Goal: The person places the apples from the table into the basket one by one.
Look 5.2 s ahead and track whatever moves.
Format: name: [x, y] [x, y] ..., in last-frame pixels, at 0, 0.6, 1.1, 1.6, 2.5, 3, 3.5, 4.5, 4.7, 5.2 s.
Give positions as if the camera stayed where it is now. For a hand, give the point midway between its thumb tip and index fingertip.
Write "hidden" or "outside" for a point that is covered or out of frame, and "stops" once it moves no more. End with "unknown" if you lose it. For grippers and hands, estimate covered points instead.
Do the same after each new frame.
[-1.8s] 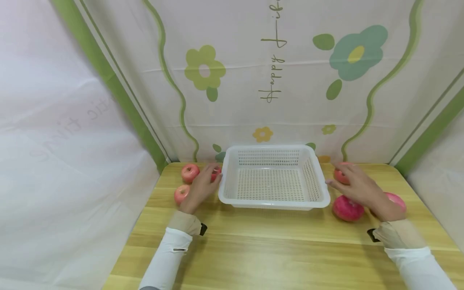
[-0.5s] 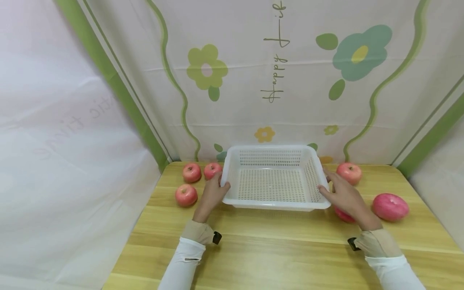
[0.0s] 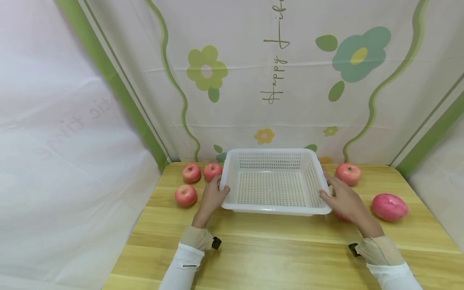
white perforated plastic basket: [275, 181] [275, 188] [275, 196] [275, 202] stops
deep pink dragon fruit: [342, 216] [342, 216] [342, 216] [342, 216] [342, 216] [342, 216] [349, 205] [348, 204] [348, 203] [348, 196]
left hand: [226, 183] [225, 189] [223, 197] [221, 203] [224, 193] stops
right hand: [322, 182] [326, 190] [328, 199] [329, 204] [337, 199] [347, 198] [341, 206] [341, 205] [342, 203] [343, 195]

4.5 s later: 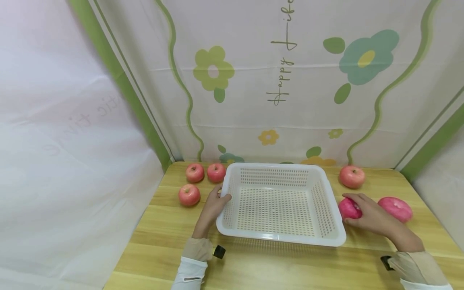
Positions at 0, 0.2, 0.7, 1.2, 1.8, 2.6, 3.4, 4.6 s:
deep pink dragon fruit: [351, 209] [351, 208] [351, 201] [350, 194] [346, 188] [339, 180] [326, 177] [307, 175]
right hand: [346, 209] [347, 207] [348, 199] [347, 192] [343, 188] [336, 180] [323, 175] [303, 175]

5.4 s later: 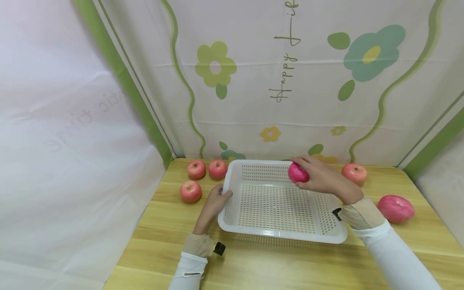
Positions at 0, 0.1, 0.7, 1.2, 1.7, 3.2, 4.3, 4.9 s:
deep pink dragon fruit: [299, 172] [298, 172] [293, 173] [288, 175] [281, 176] [265, 179] [252, 182] [251, 183]
right hand: [295, 174] [294, 174] [289, 175] [285, 176] [278, 176] [262, 180] [249, 185] [247, 184]

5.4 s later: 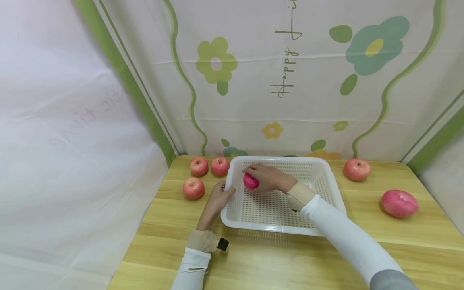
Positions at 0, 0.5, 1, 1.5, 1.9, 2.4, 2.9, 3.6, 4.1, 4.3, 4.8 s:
right hand: [248, 183] [247, 186] [247, 186] [247, 186] [249, 185] [257, 185] [269, 182] [288, 178] [303, 176] [309, 176] [323, 177]

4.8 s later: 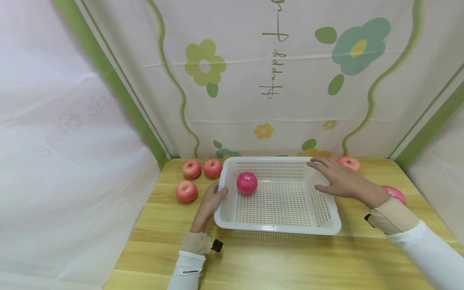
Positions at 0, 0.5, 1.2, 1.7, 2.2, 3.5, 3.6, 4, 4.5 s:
right hand: [313, 176] [327, 175] [341, 180] [354, 183] [368, 187] [381, 197] stops

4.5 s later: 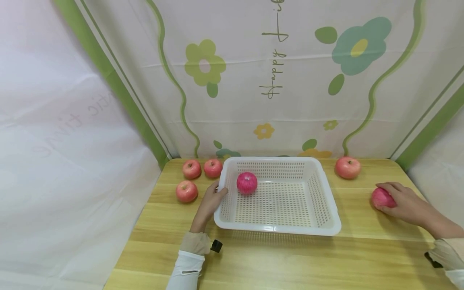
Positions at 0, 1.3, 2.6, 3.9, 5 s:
oval pink dragon fruit: [385, 199] [383, 196] [374, 188] [360, 182] [345, 178]
right hand: [382, 199] [380, 196] [371, 190] [359, 185] [343, 181]

